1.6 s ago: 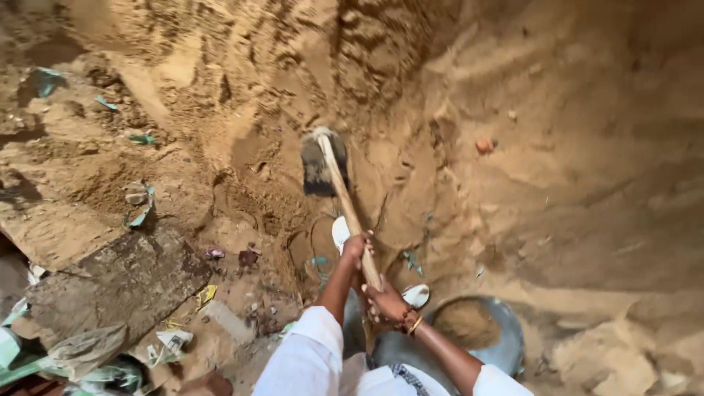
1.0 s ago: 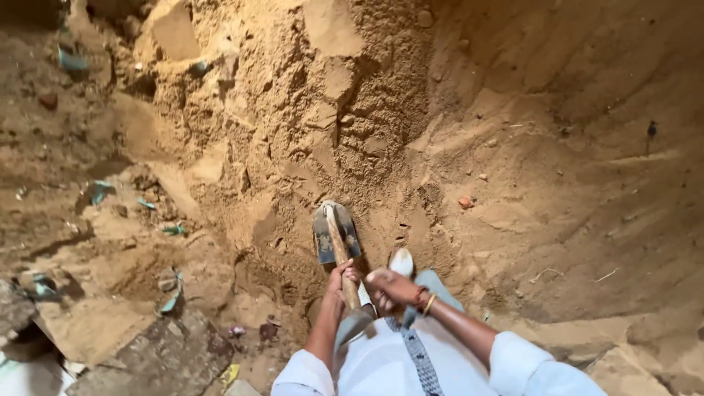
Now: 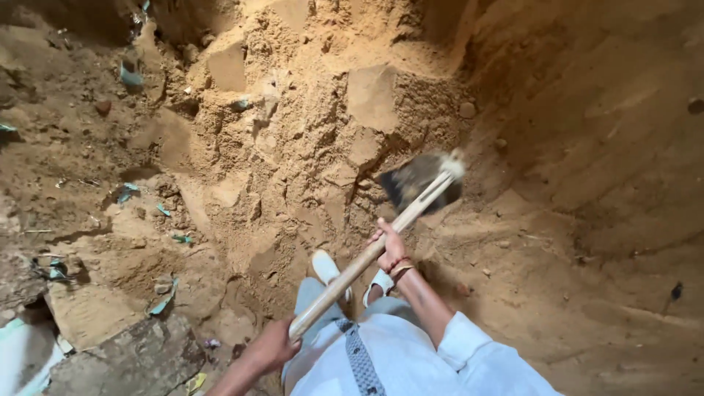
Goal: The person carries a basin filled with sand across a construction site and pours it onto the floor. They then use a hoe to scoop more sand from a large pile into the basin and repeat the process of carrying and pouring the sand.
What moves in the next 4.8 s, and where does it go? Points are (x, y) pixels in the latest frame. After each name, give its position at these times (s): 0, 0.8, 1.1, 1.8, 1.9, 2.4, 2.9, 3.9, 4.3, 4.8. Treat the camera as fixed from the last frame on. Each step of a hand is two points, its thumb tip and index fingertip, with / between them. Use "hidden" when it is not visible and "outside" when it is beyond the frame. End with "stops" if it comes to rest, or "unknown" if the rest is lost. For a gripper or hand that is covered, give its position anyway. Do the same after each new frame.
wooden-handled hoe: (394, 229) (375, 130) (361, 154) (363, 156) (364, 155) (360, 152) (351, 158) (362, 182) (437, 93) (496, 17)
left hand: (302, 342)/(301, 322) (364, 207)/(362, 209) (358, 214)/(353, 216) (343, 221)/(341, 226) (339, 222)/(339, 227) (333, 215)/(330, 219) (333, 223)/(329, 227) (321, 279)/(310, 264) (362, 205)/(357, 203) (458, 90)/(449, 97)
right hand: (382, 218)/(381, 227) (355, 172)/(362, 176) (346, 178)/(349, 188) (336, 185)/(338, 193) (325, 195)/(324, 198) (329, 174)/(339, 187) (327, 178)/(330, 191) (347, 188)/(347, 194) (406, 101)/(403, 118) (457, 50)/(468, 57)

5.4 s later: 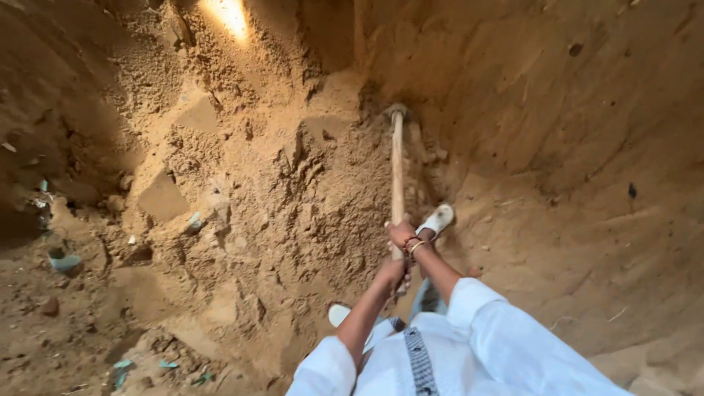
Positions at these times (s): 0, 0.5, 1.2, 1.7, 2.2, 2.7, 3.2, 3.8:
wooden-handled hoe: (397, 189) (393, 194) (403, 196) (440, 204) (434, 197) (416, 203) (426, 140) (414, 36)
left hand: (410, 260)/(408, 269) (409, 269)/(406, 274) (419, 270)/(416, 273) (461, 249)/(460, 258) (448, 228)/(445, 230) (431, 207)/(424, 211) (449, 145)/(443, 155) (426, 101)/(419, 104)
right hand: (386, 221)/(399, 223) (386, 229)/(399, 224) (387, 232)/(393, 228) (470, 235)/(460, 237) (441, 269)/(435, 266) (444, 328)/(451, 318) (443, 270)/(447, 271) (409, 135)/(411, 138)

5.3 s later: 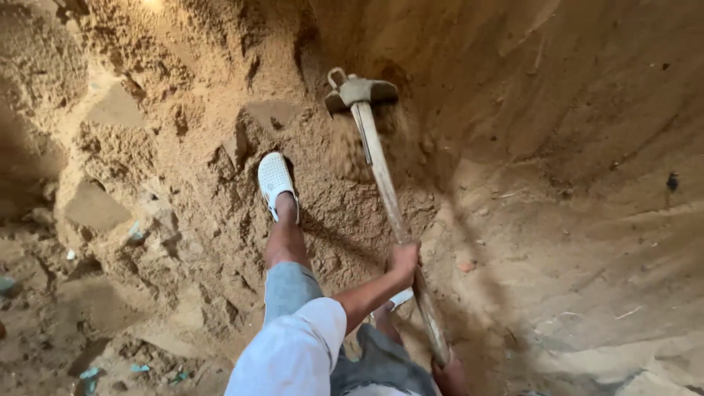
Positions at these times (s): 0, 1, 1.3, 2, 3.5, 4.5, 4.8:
wooden-handled hoe: (392, 207) (388, 246) (398, 256) (378, 291) (318, 348) outside (229, 393)
left hand: (416, 242)/(417, 251) (421, 242)/(427, 244) (429, 251)/(427, 260) (416, 310)/(411, 320) (365, 332)/(365, 338) (300, 371)/(300, 380) (306, 369)/(306, 373)
right hand: (431, 354)/(441, 343) (456, 380)/(465, 342) outside/(473, 359) outside outside outside outside

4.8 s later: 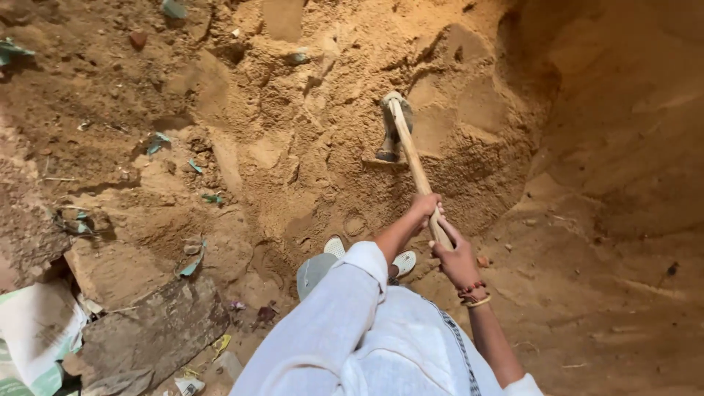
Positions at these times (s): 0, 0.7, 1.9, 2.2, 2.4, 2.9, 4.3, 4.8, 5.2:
wooden-handled hoe: (415, 165) (418, 160) (429, 170) (422, 191) (420, 173) (450, 28) (399, 202) (451, 15) (416, 58)
left hand: (442, 198)/(440, 201) (443, 196)/(441, 200) (428, 187)/(428, 191) (428, 206)/(426, 211) (431, 193)/(428, 195) (463, 66)/(451, 61) (410, 213)/(407, 219) (465, 44)/(458, 51) (423, 124)/(419, 129)
right hand: (431, 243)/(438, 218) (436, 239)/(442, 217) (448, 246)/(463, 219) (438, 297)/(454, 273) (428, 292)/(446, 269) (429, 152)/(434, 145) (413, 318)/(421, 305) (435, 165)/(442, 159) (407, 153)/(408, 148)

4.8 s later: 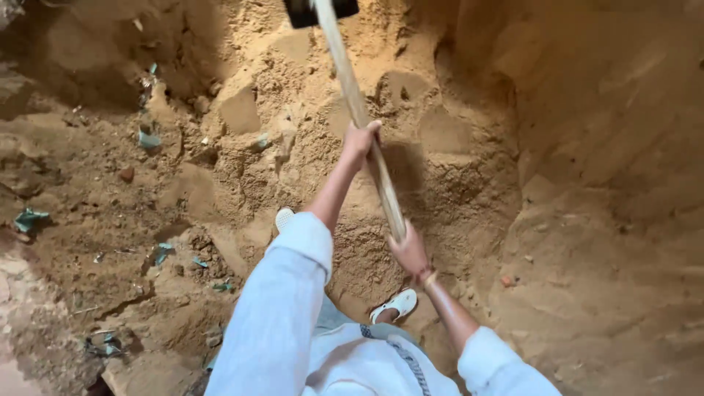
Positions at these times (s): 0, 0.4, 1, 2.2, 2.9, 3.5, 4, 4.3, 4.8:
wooden-handled hoe: (356, 108) (356, 135) (369, 197) (405, 76) (418, 213) (412, 245) (447, 150) (466, 109) (444, 210)
left hand: (378, 126)/(375, 133) (383, 186)/(382, 192) (391, 230)/(382, 232) (423, 132)/(420, 134) (433, 273)/(428, 273) (426, 259)/(426, 264) (463, 179)/(460, 185) (480, 173)/(472, 170) (448, 262)/(445, 265)
right hand: (388, 236)/(395, 227) (370, 223)/(370, 218) (387, 284)/(389, 275) (412, 201)/(420, 193) (428, 315)/(431, 302) (430, 367)/(438, 361) (470, 292)/(481, 275) (462, 212)/(469, 211) (437, 295)/(442, 288)

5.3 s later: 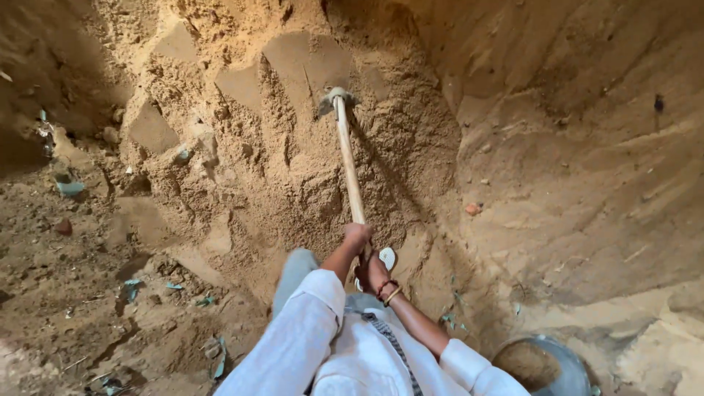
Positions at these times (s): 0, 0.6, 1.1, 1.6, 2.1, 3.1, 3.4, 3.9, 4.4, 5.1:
wooden-handled hoe: (351, 181) (358, 181) (353, 170) (351, 166) (370, 189) (373, 107) (399, 141) (407, 161) (387, 178) (354, 118)
left hand: (374, 228)/(369, 231) (380, 219)/(379, 224) (375, 205)/(373, 209) (384, 204)/(380, 209) (384, 201)/(381, 210) (396, 106)/(392, 121) (413, 153)/(412, 160) (418, 164)/(413, 171) (402, 179)/(398, 180) (373, 138)/(369, 141)
right hand: (356, 268)/(370, 258) (365, 261)/(373, 257) (364, 257)/(370, 258) (387, 246)/(388, 236) (416, 273)/(424, 255) (416, 233)/(423, 228) (426, 247)/(435, 239) (427, 274)/(435, 264) (418, 288)/(423, 280) (389, 207)/(397, 195)

